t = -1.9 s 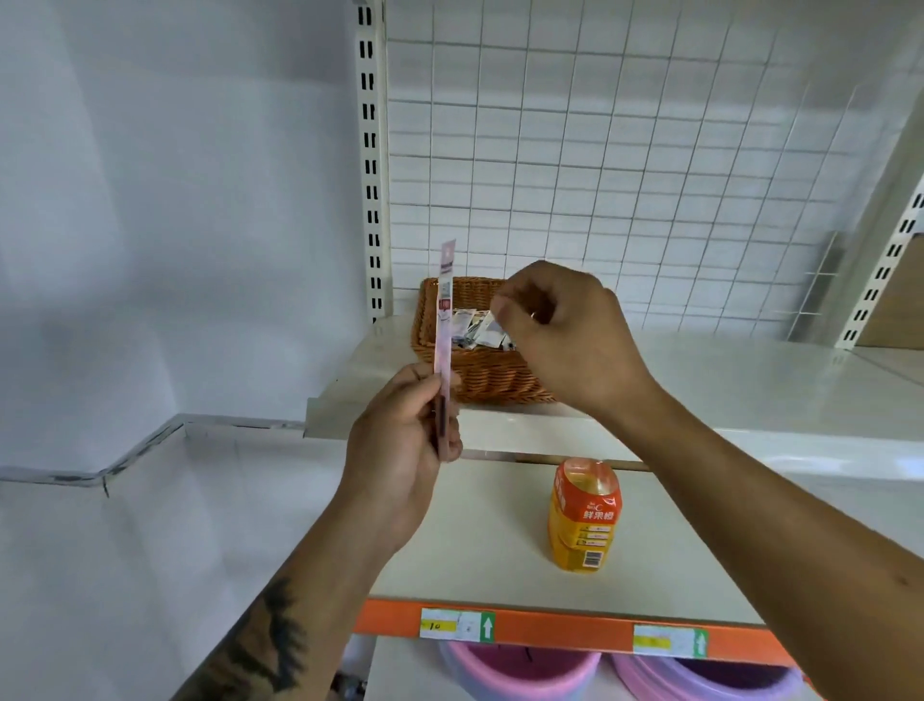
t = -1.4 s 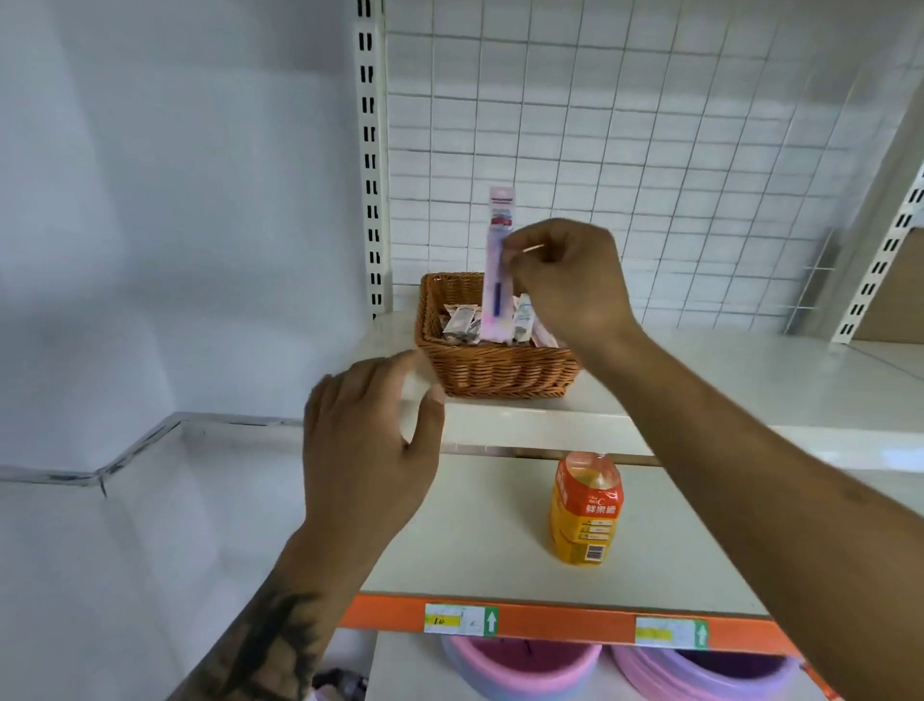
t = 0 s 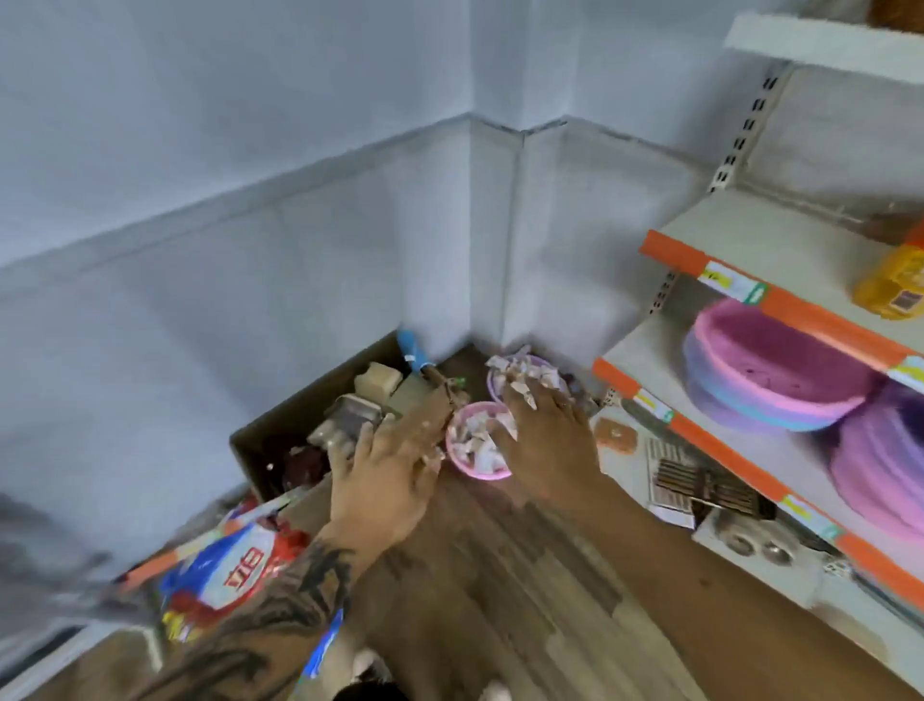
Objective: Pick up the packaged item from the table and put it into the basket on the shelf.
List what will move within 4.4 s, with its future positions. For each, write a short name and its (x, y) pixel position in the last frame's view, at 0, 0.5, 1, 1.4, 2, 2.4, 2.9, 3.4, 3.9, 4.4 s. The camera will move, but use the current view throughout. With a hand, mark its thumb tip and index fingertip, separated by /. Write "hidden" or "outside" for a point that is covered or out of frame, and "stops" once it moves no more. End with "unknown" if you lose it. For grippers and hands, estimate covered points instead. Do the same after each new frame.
plain pink pen refill packet: hidden hidden hidden outside outside outside outside outside outside (342, 661)
black-topped white refill packet: hidden hidden hidden outside outside outside outside outside outside (346, 625)
left hand: (434, 462)/(423, 423) outside outside outside outside outside outside outside outside (355, 621)/(358, 625)
right hand: (490, 424)/(502, 391) outside/(32, 643) outside outside outside outside outside outside outside (324, 654)/(334, 672)

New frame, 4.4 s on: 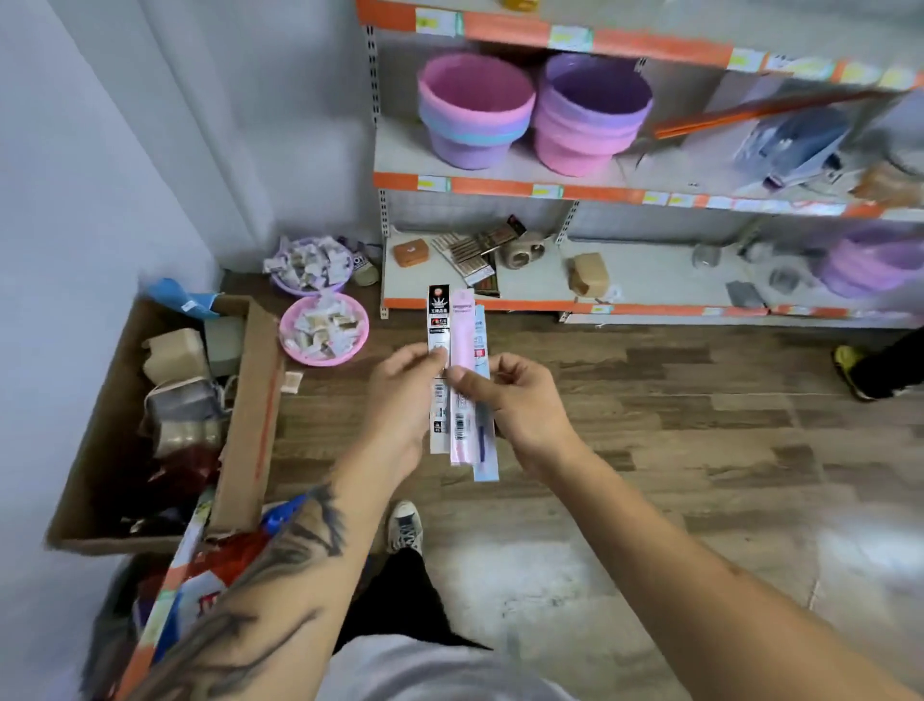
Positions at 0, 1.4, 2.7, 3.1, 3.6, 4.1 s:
pale blue pen refill packet: (484, 393) outside hidden hidden hidden hidden
plain pink pen refill packet: (462, 376) outside outside outside outside outside
black-topped white refill packet: (439, 370) outside outside outside outside outside
left hand: (444, 357)/(451, 353) outside outside outside outside outside
right hand: (453, 376)/(465, 382) outside outside outside outside outside

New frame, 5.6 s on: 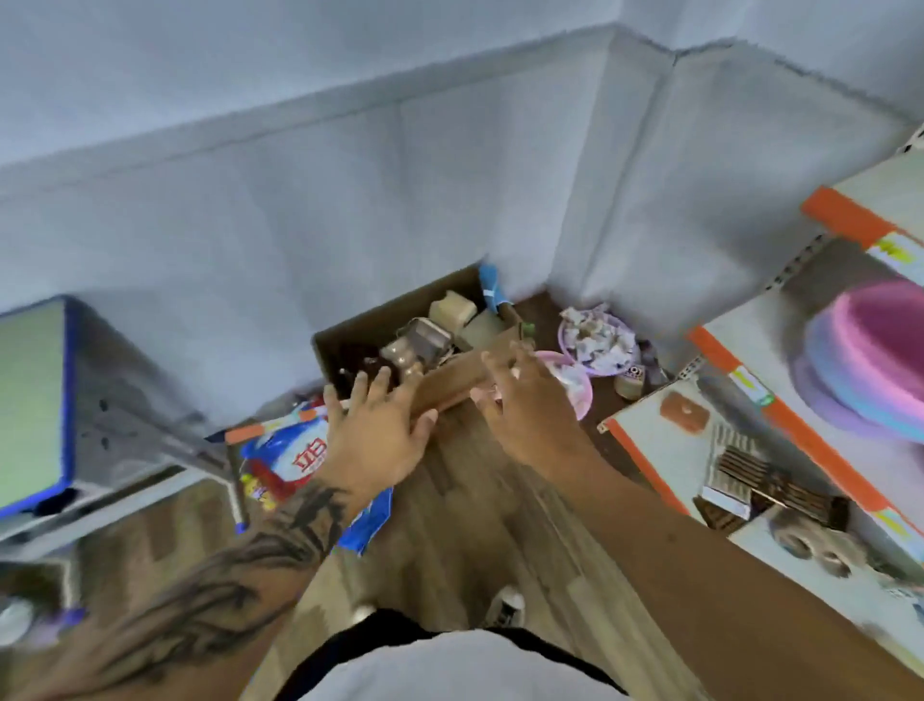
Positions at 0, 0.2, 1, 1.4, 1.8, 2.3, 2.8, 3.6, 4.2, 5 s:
pink giraffe refill packet: hidden hidden hidden outside outside outside outside (132, 509) (463, 537) (825, 287)
white pen refill packet: hidden hidden hidden hidden hidden hidden outside (77, 542) (441, 551) (842, 289)
black-topped white refill packet: hidden hidden hidden hidden outside outside outside (82, 561) (447, 578) (919, 307)
left hand: (433, 411)/(419, 373) (270, 490)/(255, 453) outside outside outside outside outside (78, 523)/(70, 535) (451, 539)/(462, 569) (856, 281)/(868, 292)
right hand: (474, 390)/(485, 358) (313, 469)/(329, 422) outside outside outside outside outside (65, 549)/(71, 558) (432, 553)/(419, 574) (886, 287)/outside

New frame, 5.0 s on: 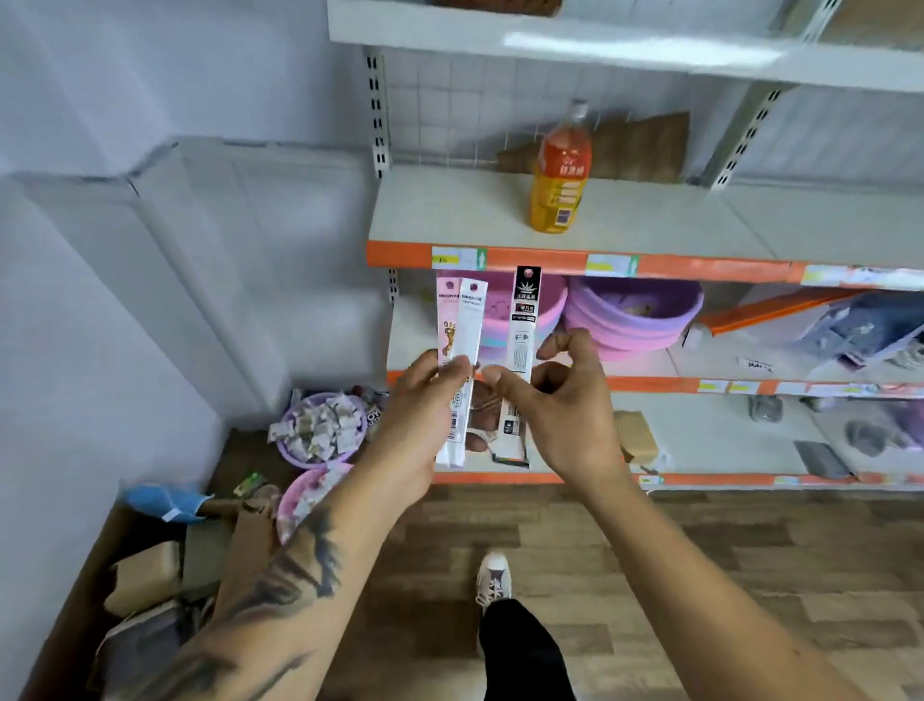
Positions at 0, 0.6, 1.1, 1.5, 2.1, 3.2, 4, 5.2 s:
pink giraffe refill packet: (446, 361) outside outside outside outside outside hidden hidden
white pen refill packet: (463, 371) outside outside outside outside hidden hidden hidden
black-topped white refill packet: (518, 364) outside outside hidden hidden hidden hidden hidden
left hand: (465, 360)/(479, 363) outside outside outside outside (424, 1)/outside (411, 138)/(392, 96) unknown
right hand: (490, 365)/(540, 363) outside outside outside outside outside (478, 32)/(479, 3) unknown

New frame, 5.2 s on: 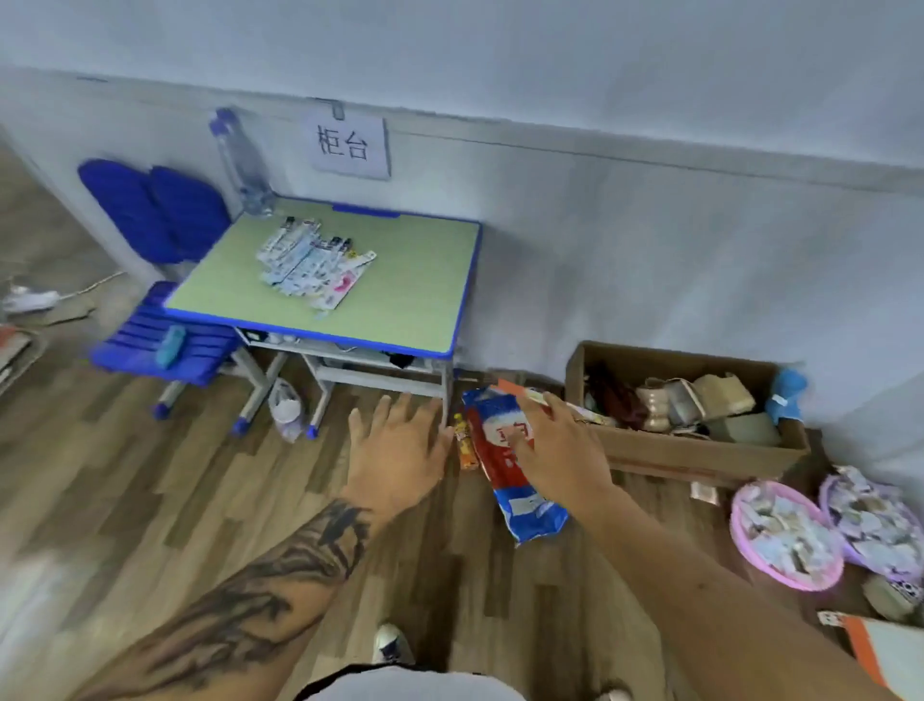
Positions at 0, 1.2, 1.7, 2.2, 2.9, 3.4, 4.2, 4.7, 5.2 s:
white barcode refill packet: (348, 267) (348, 267) (351, 268) (363, 275) (383, 294) (546, 446) outside outside hidden
pink patterned refill packet: (339, 286) (339, 286) (339, 286) (354, 283) (374, 301) (528, 448) outside outside hidden
blue refill packet with red logo: hidden (308, 256) (308, 256) (304, 257) (337, 271) (534, 423) outside outside hidden
left hand: (448, 424)/(435, 390) (299, 270)/(293, 266) (297, 255)/(297, 254) (291, 261)/(288, 260) (335, 265)/(332, 275) (528, 423)/(522, 432) outside outside unknown
right hand: (510, 426)/(519, 392) (357, 257)/(376, 270) (351, 260)/(353, 257) (363, 267)/(364, 268) (385, 285)/(387, 285) (555, 431)/(557, 440) outside unknown

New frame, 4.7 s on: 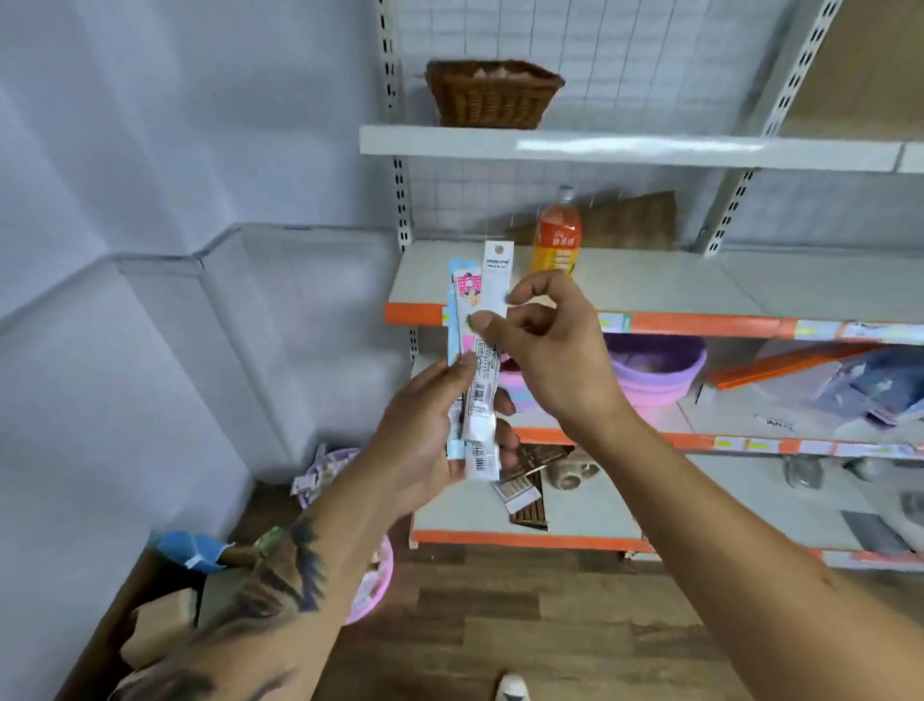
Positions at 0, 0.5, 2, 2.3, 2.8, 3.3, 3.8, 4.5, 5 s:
white barcode refill packet: (489, 341) (519, 189) hidden hidden hidden hidden hidden hidden hidden
pink patterned refill packet: (472, 367) (503, 219) (445, 146) (456, 141) (509, 68) hidden hidden hidden hidden
white pen refill packet: hidden hidden (427, 123) (442, 114) (424, 127) (443, 117) (453, 109) (518, 93) hidden
blue refill packet with red logo: (455, 358) (496, 205) (418, 133) (425, 132) (407, 132) (423, 146) (432, 140) (417, 138) (447, 109)
left hand: (475, 357)/(501, 375) (516, 194)/(526, 210) (441, 119)/(459, 133) (447, 119)/(462, 119) (424, 113)/(449, 133) (437, 128)/(467, 138) (445, 124)/(462, 137) (411, 128)/(439, 149) (442, 130)/(456, 128)
right hand: (478, 318)/(512, 307) (516, 173)/(529, 190) (445, 52)/(455, 80) (449, 108)/(456, 124) (513, 38)/(514, 46) (447, 69)/(456, 90) (450, 110)/(459, 93) (529, 86)/(522, 80) (450, 115)/(454, 81)

